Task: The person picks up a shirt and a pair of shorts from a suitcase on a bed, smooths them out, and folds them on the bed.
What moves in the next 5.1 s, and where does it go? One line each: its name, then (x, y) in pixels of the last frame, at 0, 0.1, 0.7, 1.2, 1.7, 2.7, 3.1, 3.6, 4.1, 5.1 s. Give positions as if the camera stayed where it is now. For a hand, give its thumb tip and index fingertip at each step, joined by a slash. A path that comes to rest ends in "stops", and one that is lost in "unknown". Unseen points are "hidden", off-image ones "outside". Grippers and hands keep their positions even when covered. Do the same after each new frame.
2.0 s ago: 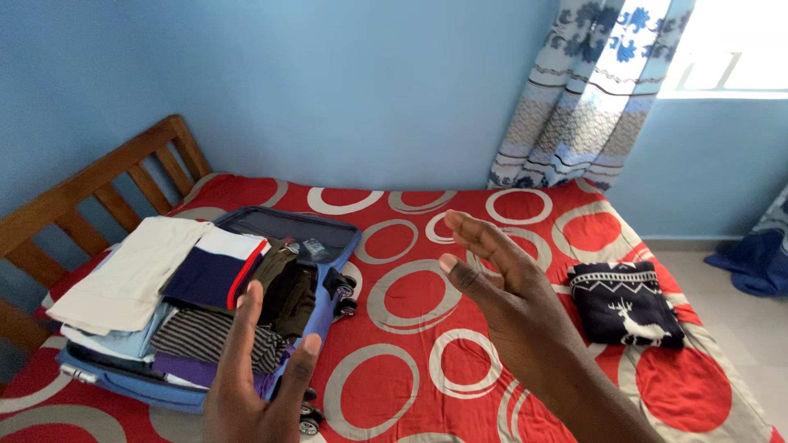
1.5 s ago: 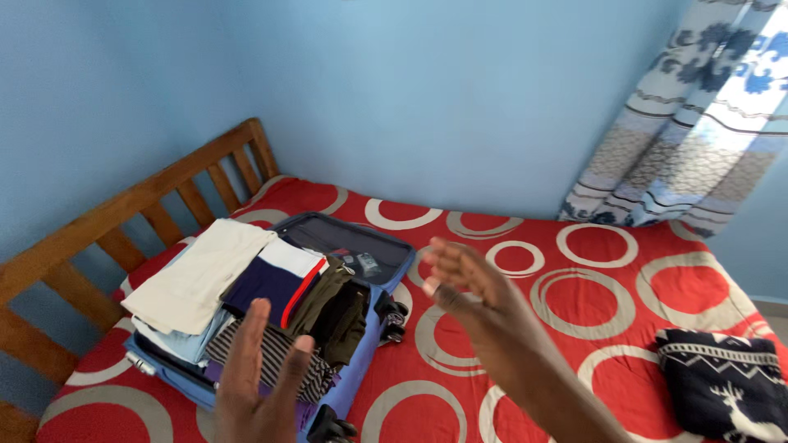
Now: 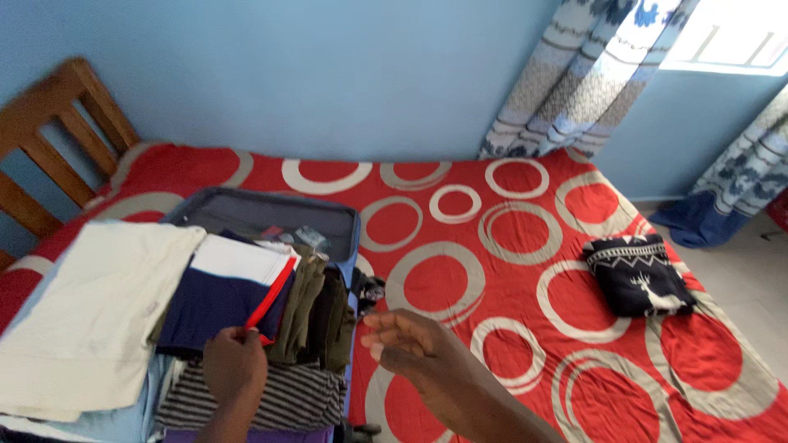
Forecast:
navy and white long-sleeve shirt: (230, 293) (228, 286) (437, 318) (670, 302) (736, 268) outside outside (720, 221) (722, 262) (760, 251)
left hand: (254, 329)/(242, 341) (243, 307)/(231, 314) (427, 125)/(440, 138) outside (657, 207)/(625, 207) outside outside (663, 162)/(651, 171) outside outside/(755, 159)
right hand: (377, 347)/(367, 331) (385, 341)/(373, 320) (553, 272)/(542, 210) outside/(774, 242) outside outside outside outside outside outside

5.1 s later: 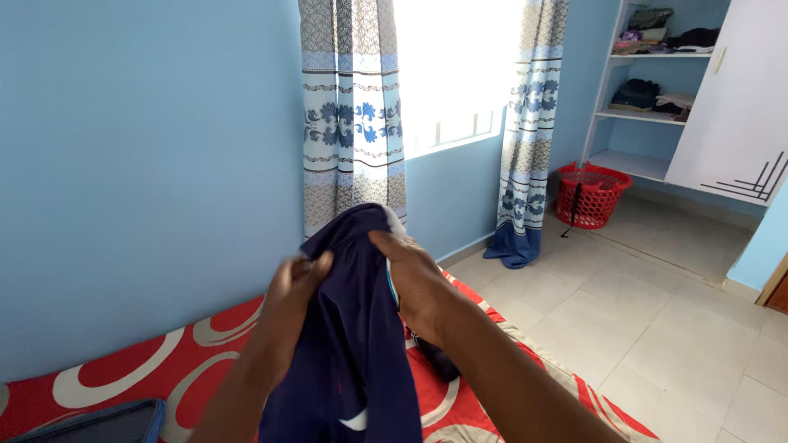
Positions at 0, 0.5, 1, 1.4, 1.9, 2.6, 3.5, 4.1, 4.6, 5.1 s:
navy and white long-sleeve shirt: (348, 326) (344, 340) (364, 343) (372, 342) (336, 362) (343, 369) (357, 439) outside (356, 374) (334, 395)
left hand: (325, 257)/(314, 261) (300, 366)/(320, 373) (319, 378)/(339, 379) (304, 373)/(325, 373) (188, 346)/(204, 343) (204, 372)/(227, 361) outside outside (257, 383)/(263, 382) outside
right hand: (376, 229)/(372, 243) (405, 247)/(346, 255) (402, 250)/(366, 246) (429, 239)/(394, 242) (443, 265)/(418, 274) (425, 260)/(401, 266) (445, 317)/(429, 324) (471, 350)/(453, 382) (407, 315)/(399, 323) (390, 404)/(408, 386)

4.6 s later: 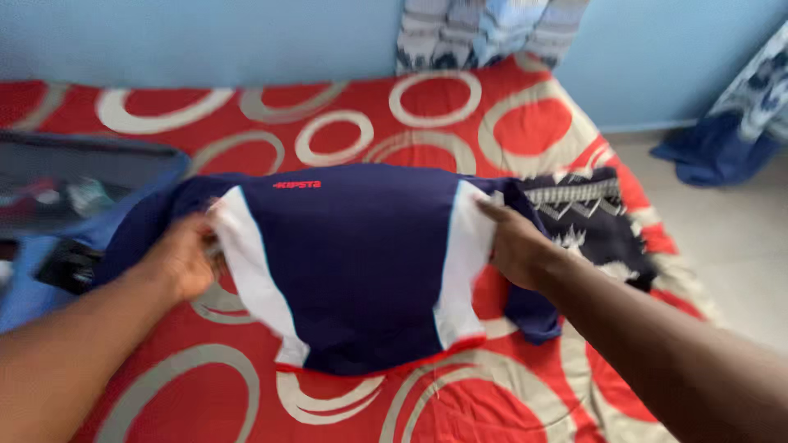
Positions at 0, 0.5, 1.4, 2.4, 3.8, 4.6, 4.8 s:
navy and white long-sleeve shirt: (357, 261) (337, 262) (329, 298) (322, 297) (320, 269) (316, 278) (318, 275)
left hand: (215, 213)/(229, 214) (269, 331)/(269, 334) (258, 406)/(256, 404) (203, 302)/(206, 306) (287, 278)/(294, 267) (236, 279)/(230, 273) (254, 276)/(261, 226)
right hand: (479, 202)/(461, 207) (409, 299)/(443, 288) (421, 359)/(420, 368) (343, 330)/(349, 308) (292, 247)/(301, 237) (346, 224)/(345, 228) (349, 233)/(349, 227)

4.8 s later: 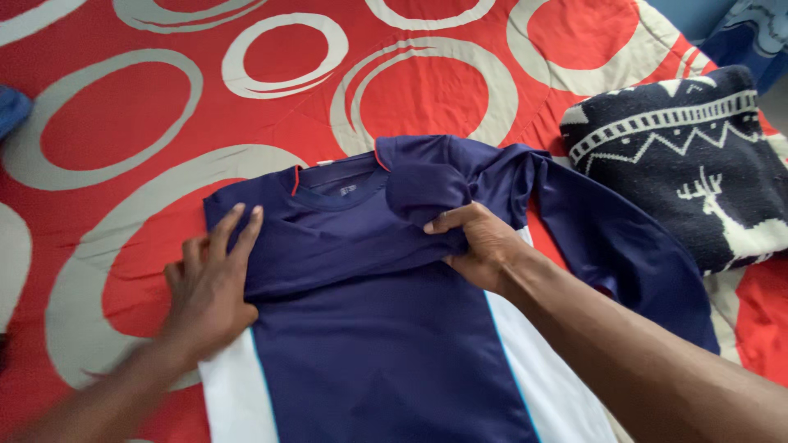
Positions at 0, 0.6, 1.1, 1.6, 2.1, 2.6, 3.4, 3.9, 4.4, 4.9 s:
navy and white long-sleeve shirt: (376, 308) (368, 299) (359, 291) (361, 288) (357, 284) (373, 289) (367, 308) (368, 303) stops
left hand: (243, 308)/(250, 211) (225, 217)/(225, 226) (266, 192)/(240, 185) (274, 173)/(280, 162) (237, 175)/(224, 157) (282, 281)/(258, 254) (237, 308)/(213, 289) (235, 323)/(238, 264) (387, 298)/(392, 256) (366, 230)/(358, 213)
right hand: (427, 220)/(425, 208) (474, 173)/(459, 171) (484, 171)/(471, 162) (438, 141)/(447, 141) (444, 135)/(453, 119) (467, 223)/(481, 175) (515, 199)/(517, 176) (533, 205)/(515, 186) (505, 220)/(519, 189) (533, 199)/(524, 196)

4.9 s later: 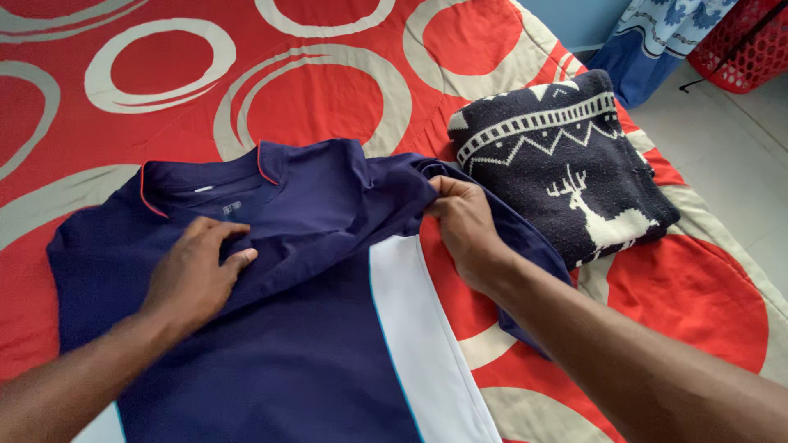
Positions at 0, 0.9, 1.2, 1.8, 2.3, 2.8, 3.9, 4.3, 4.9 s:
navy and white long-sleeve shirt: (246, 326) (245, 326) (248, 327) (242, 326) (245, 323) (243, 326) (264, 312) (254, 307) (247, 319)
left hand: (249, 251)/(242, 232) (264, 308)/(244, 279) (262, 283)/(245, 265) (272, 321)/(313, 243) (282, 215)/(283, 228) (299, 237)/(287, 237) (409, 271)/(374, 196) (312, 305)/(306, 261) (109, 286)/(143, 263)
right hand: (420, 208)/(412, 205) (421, 199)/(409, 210) (415, 218)/(437, 199) (387, 185)/(400, 169) (332, 256)/(331, 199) (355, 260)/(345, 197) (409, 154)/(399, 156) (291, 248)/(253, 188) (386, 268)/(351, 211)

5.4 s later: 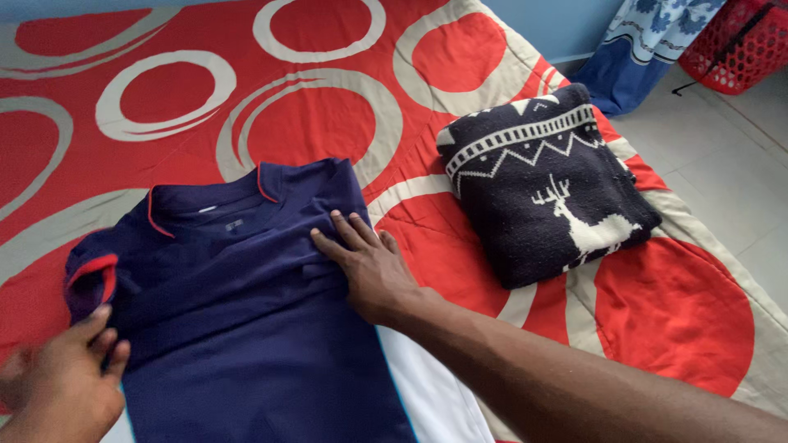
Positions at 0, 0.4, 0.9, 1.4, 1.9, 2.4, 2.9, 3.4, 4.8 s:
left hand: (65, 320)/(66, 317) (133, 325)/(79, 300) (109, 296)/(71, 294) outside (80, 356)/(12, 336) outside outside outside (127, 322)/(99, 303)
right hand: (361, 290)/(312, 235) (355, 266)/(346, 253) (356, 269)/(351, 252) (395, 269)/(353, 246) (332, 237)/(307, 205) (317, 214)/(322, 209) (306, 242)/(303, 219) (319, 207)/(321, 206) (365, 279)/(315, 237)

